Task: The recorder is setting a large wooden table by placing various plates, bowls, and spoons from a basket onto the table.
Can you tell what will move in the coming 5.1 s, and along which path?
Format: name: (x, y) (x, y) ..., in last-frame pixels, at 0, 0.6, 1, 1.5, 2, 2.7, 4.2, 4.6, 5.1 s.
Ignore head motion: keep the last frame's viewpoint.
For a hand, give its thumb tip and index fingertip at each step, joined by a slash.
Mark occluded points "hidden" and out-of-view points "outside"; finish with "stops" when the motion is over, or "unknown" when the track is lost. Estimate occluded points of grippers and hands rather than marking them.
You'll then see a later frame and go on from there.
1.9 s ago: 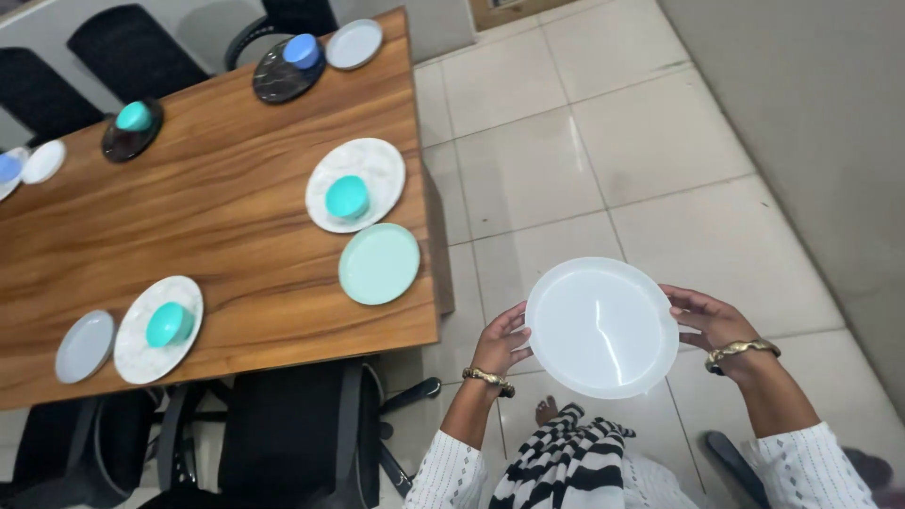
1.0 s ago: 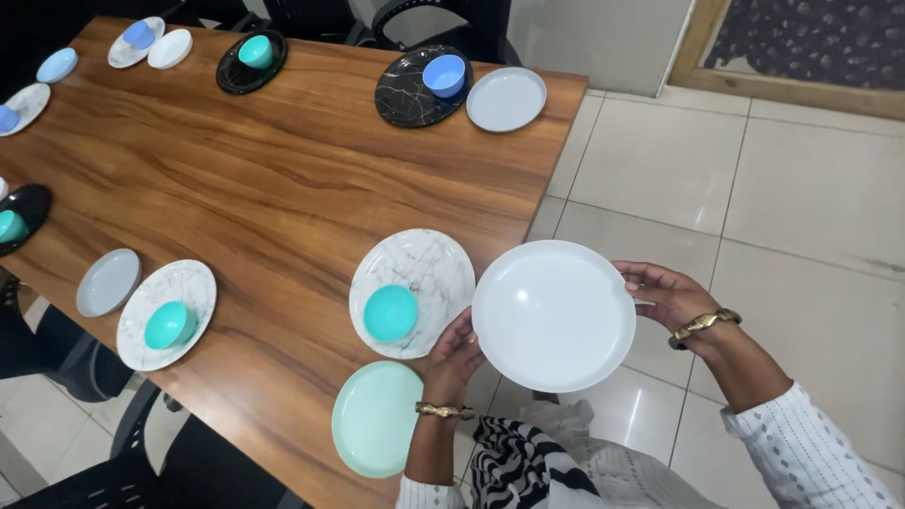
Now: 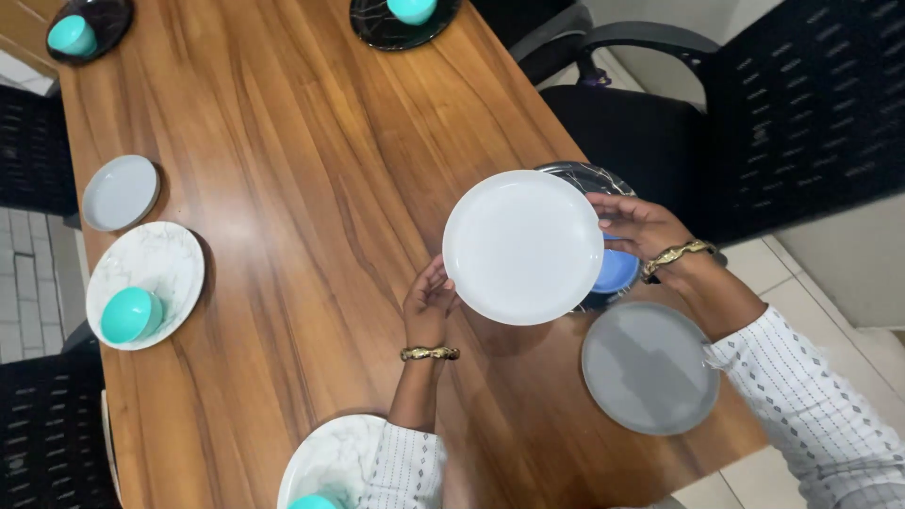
white plastic plate: (523, 246) (539, 253) (597, 253) (673, 182) (673, 69) (588, 32) (437, 142) (428, 136) (428, 136)
left hand: (451, 282)/(443, 257) (479, 297)/(466, 276) (584, 325)/(546, 300) (699, 264)/(638, 254) (716, 128)/(663, 131) (636, 63)/(596, 80) (492, 151)/(469, 185) (743, 79)/(703, 115) outside
right hand: (600, 225)/(585, 200) (613, 202)/(596, 185) (674, 167)/(645, 155) (747, 67)/(705, 70) outside outside (464, 83)/(440, 90) (529, 57)/(515, 70) (753, 102)/(723, 129)

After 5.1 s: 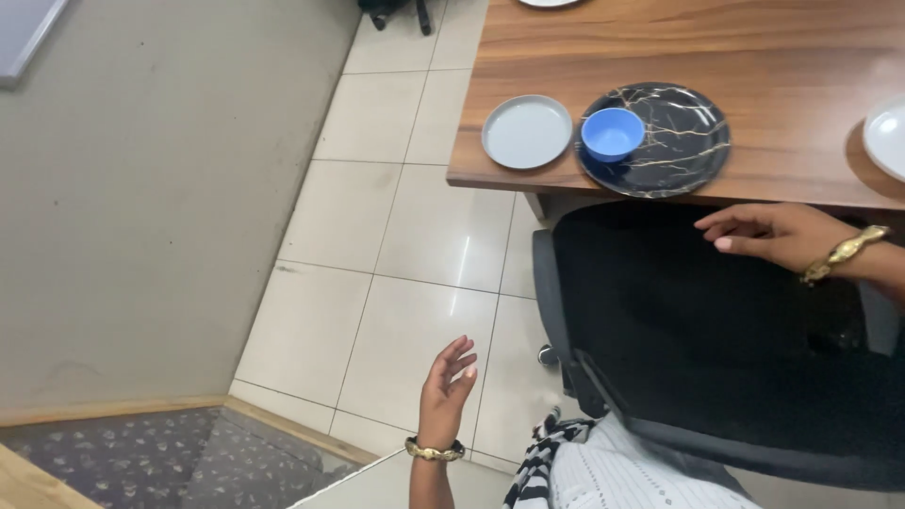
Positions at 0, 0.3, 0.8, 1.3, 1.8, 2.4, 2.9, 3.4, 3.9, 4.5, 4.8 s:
left hand: (471, 368)/(460, 338) (427, 345)/(420, 323) (334, 215)/(336, 204) (286, 112)/(290, 110) outside outside outside outside outside outside outside
right hand: (716, 250)/(704, 235) (556, 239)/(548, 230) (421, 173)/(419, 167) (361, 73)/(364, 71) outside outside outside outside outside outside outside

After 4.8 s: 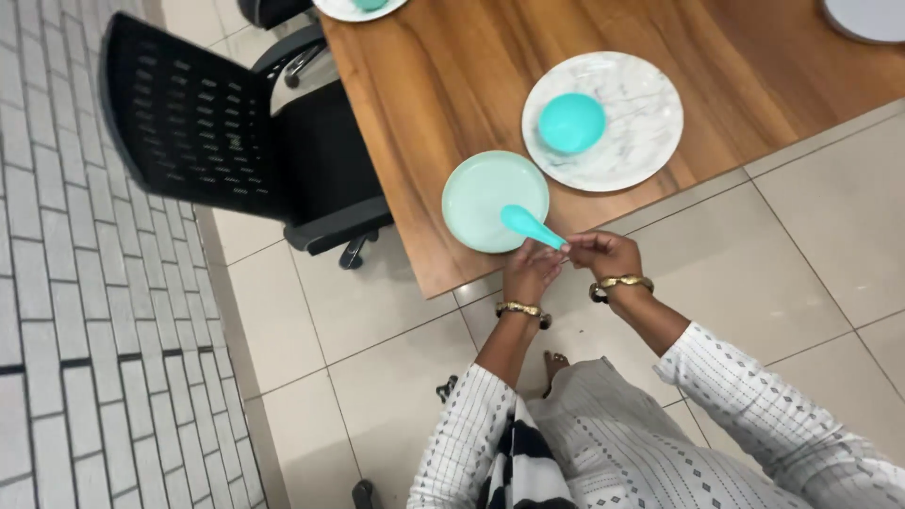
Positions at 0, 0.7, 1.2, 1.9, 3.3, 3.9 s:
teal plastic soup spoon: (530, 226) (580, 142) (565, 125) stops
left hand: (553, 252)/(537, 234) (594, 179)/(591, 173) (510, 244)/(507, 229) outside outside outside
right hand: (569, 250)/(568, 239) (604, 159)/(605, 158) (589, 189)/(589, 180) outside outside outside

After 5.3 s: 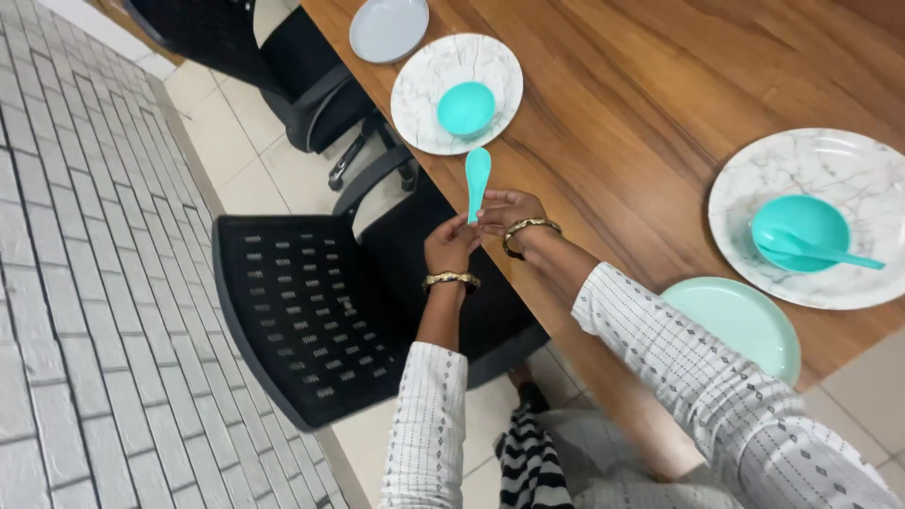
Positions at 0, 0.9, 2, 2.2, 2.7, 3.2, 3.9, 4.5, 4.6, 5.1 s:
teal plastic soup spoon: (477, 180) (489, 125) hidden hidden hidden hidden hidden (458, 146) stops
blue plastic soup spoon: outside outside outside outside outside outside outside outside outside (277, 460)
left hand: (473, 225)/(473, 214) (486, 155)/(493, 154) outside outside outside outside outside outside outside outside
right hand: (483, 211)/(485, 194) (492, 146)/(495, 140) outside outside outside outside outside outside outside outside

